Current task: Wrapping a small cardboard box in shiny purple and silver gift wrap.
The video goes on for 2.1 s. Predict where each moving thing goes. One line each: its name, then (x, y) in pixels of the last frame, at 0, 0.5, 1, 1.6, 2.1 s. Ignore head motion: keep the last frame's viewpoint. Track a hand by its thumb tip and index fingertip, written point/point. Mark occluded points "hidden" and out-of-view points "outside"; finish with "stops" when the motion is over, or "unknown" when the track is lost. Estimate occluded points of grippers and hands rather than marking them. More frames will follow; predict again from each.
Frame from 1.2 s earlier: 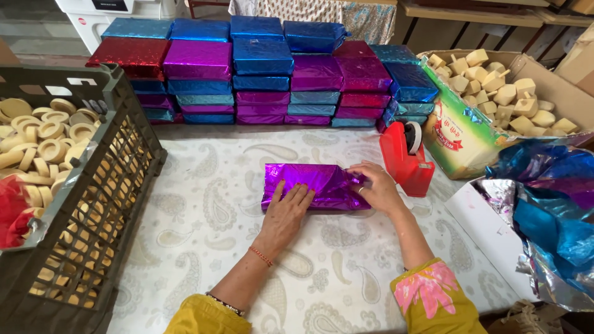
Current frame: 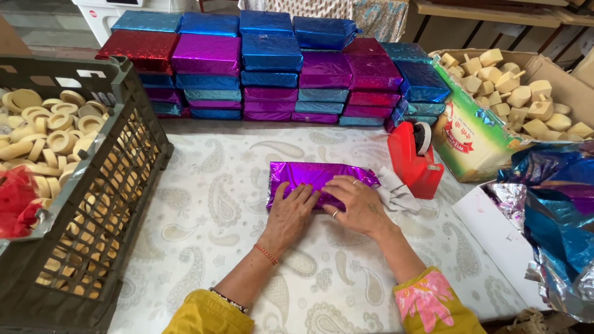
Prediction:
right hand: (327, 208)/(326, 189) (335, 208)/(325, 195) (357, 173)/(360, 173) (330, 204)/(329, 193) (334, 204)/(330, 197)

